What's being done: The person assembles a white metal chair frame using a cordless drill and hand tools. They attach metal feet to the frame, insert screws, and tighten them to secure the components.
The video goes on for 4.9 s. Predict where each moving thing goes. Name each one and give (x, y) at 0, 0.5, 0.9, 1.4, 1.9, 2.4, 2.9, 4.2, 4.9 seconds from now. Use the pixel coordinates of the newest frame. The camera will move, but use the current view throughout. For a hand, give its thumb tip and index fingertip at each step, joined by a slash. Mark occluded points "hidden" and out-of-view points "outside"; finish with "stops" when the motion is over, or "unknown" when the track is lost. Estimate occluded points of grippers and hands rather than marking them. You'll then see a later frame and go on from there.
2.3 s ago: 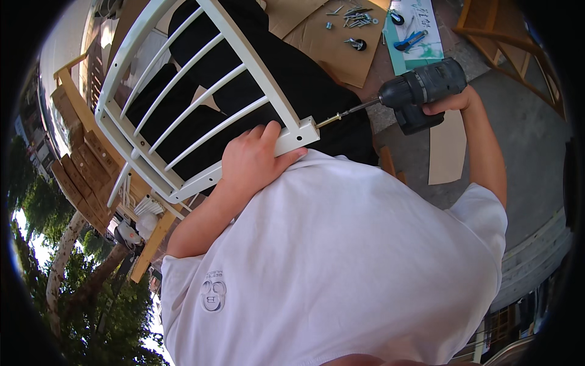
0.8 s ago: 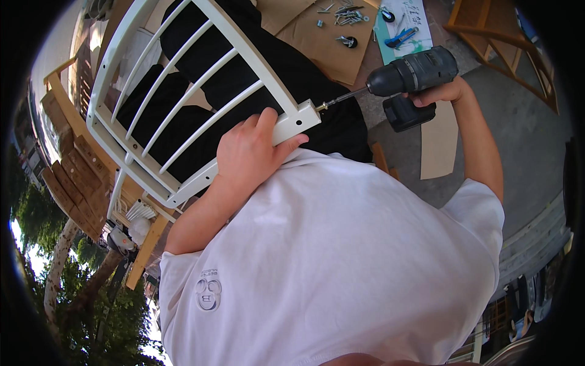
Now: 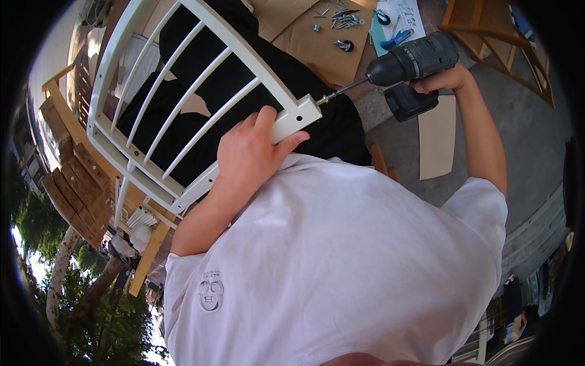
cordless drill: (413, 67) (417, 65) (421, 64) (412, 66) (411, 66) (426, 79) (413, 89) (430, 98) (462, 107)
long brass bolt: (323, 100) (326, 96) (328, 95) (323, 97) (331, 96) (362, 53) (360, 47) (380, 57) (316, 8)
left hand: (306, 136)/(269, 126) (305, 136)/(268, 125) (304, 135)/(267, 125) (298, 133)/(283, 109) (326, 103)/(310, 99) (349, 59)/(342, 51) (351, 47)/(345, 43) (370, 56)/(370, 49) (309, 17)/(313, 4)
right hand: (419, 89)/(405, 76) (421, 88)/(407, 74) (426, 89)/(411, 75) (418, 90)/(402, 76) (418, 91)/(403, 78) (421, 96)/(410, 78) (402, 102)/(401, 86) (420, 107)/(433, 82) (446, 105)/(453, 91)

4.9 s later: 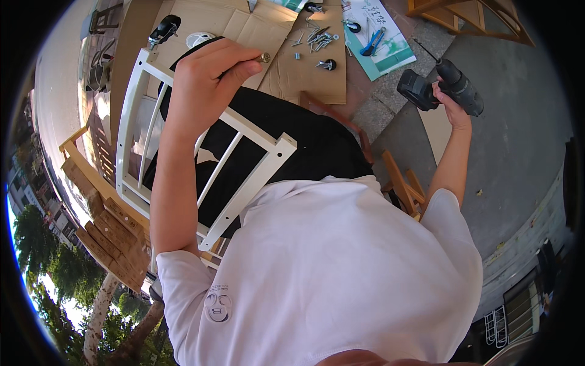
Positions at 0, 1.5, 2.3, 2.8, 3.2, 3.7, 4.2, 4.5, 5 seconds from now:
white slatted frame: (195, 153) (179, 141) (187, 148) (166, 161) (162, 186) (168, 175) (177, 163) (179, 156) (179, 155)
cordless drill: (450, 88) (404, 86) stops
black swivel caster wheel: (328, 64) (327, 62) (333, 72) (321, 89) (298, 142) (285, 166) (292, 120) (292, 110) (290, 111)
left hand: (261, 67)/(260, 54) (244, 143)/(241, 136) (283, 176)/(264, 158) (263, 188)/(240, 165) (255, 208)/(232, 190) (261, 202)/(240, 180) (270, 180)/(252, 160) (270, 171)/(250, 149) (270, 171)/(252, 150)
right hand: (432, 92)/(435, 75) (321, 58)/(323, 61) (325, 63)/(324, 65) (310, 73)/(300, 71) (296, 157)/(270, 142) (292, 163)/(258, 176) (299, 138)/(265, 127) (297, 128)/(261, 119) (296, 125)/(256, 120)

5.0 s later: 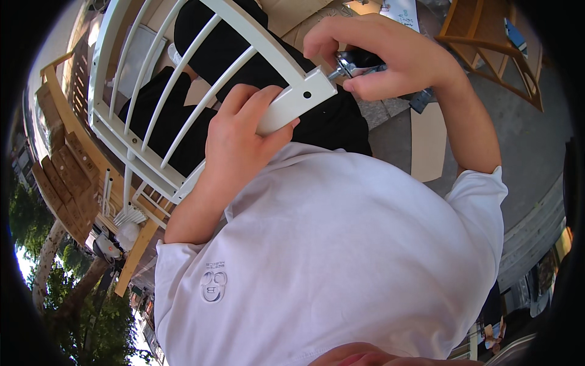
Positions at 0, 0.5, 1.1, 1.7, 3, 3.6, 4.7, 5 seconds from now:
black swivel caster wheel: (358, 63) (357, 69) (359, 80) (365, 92) (359, 72) (357, 68) (362, 87) (348, 88)
left hand: (290, 122)/(281, 91) (291, 129)/(282, 98) (290, 133)/(282, 103) (291, 127)/(283, 99) (289, 126)/(283, 96) (290, 124)/(283, 96) (289, 131)/(286, 103) (289, 130)/(284, 103)
right hand: (354, 81)/(314, 57) (353, 85)/(322, 63) (351, 95)/(331, 70) (337, 80)/(332, 74) (340, 76)/(325, 67) (345, 79)/(323, 67) (335, 82)/(327, 92) (344, 111)/(325, 81)

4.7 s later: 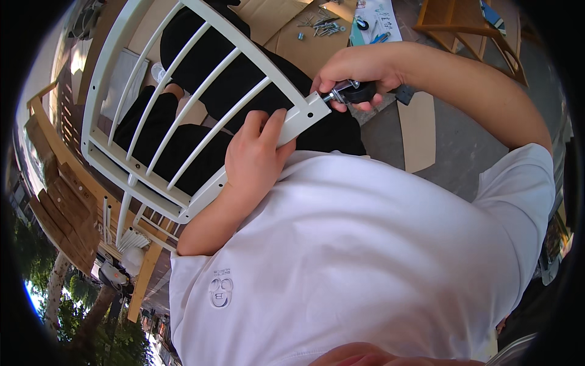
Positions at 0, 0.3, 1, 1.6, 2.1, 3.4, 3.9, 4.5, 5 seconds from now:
white slatted frame: (185, 102) (184, 102) (174, 90) (172, 91) (174, 86) (167, 113) (168, 114) (169, 106) (174, 97)
black swivel caster wheel: (353, 91) (341, 94) (323, 88) (329, 92) (331, 89) (322, 35) (323, 33) (314, 33) (322, 40)
small thin metal wrench: hidden hidden hidden hidden hidden (327, 47) (318, 48) (296, 34) (292, 41)
left hand: (288, 140)/(283, 114) (288, 139)/(281, 114) (278, 143)/(269, 111) (279, 149)/(271, 114) (279, 143)/(274, 110) (286, 97)/(272, 74) (287, 96)/(273, 71) (279, 90)/(262, 70) (279, 100)/(263, 80)
right hand: (328, 89)/(320, 98) (340, 117)/(317, 89) (352, 37)/(356, 40) (352, 42)/(358, 46) (355, 42)/(359, 45) (330, 48)/(329, 36) (326, 54)/(321, 41) (289, 25)/(285, 22) (271, 34)/(273, 41)

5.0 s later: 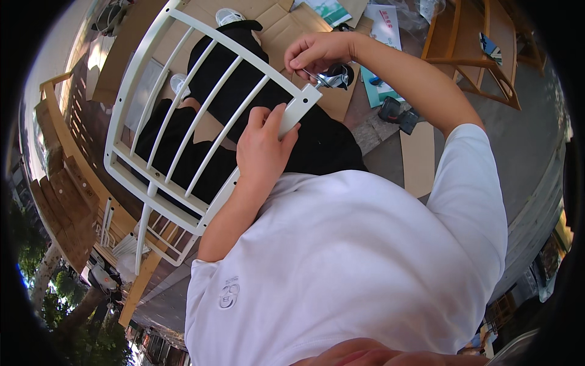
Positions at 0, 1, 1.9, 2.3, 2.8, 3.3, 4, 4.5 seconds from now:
white slatted frame: (201, 114) (200, 112) (194, 120) (192, 122) (197, 118) (202, 114) (205, 112) (196, 117)
black swivel caster wheel: (336, 77) (331, 74) (328, 64) (324, 70) (335, 73) (342, 84) (339, 80) (332, 67)
small thin metal wrench: (310, 75) hidden (334, 86) (310, 66) (316, 76) (318, 82) (322, 90) (335, 89)
right hand: (293, 68)/(293, 73) (311, 90)/(302, 81) (342, 102)/(340, 89) (301, 64)/(299, 58) (299, 69)/(292, 69) (314, 83)/(312, 87) (325, 94)/(326, 84) (339, 107)/(340, 90)

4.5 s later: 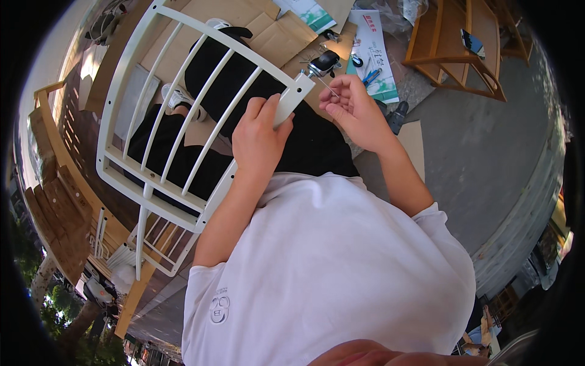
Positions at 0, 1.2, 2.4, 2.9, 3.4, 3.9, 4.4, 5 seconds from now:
black swivel caster wheel: (323, 64) (324, 71) (325, 69) (324, 72) stops
small thin metal wrench: (325, 85) (306, 74) (306, 72) (322, 94) (311, 78) (319, 84) (325, 89) (305, 74)
right hand: (330, 102)/(331, 85) (293, 67)/(291, 72) (288, 66)/(290, 70) (327, 103)/(326, 98) (313, 73)/(305, 71) (310, 83)/(298, 75) (331, 101)/(337, 96) (296, 67)/(293, 72)

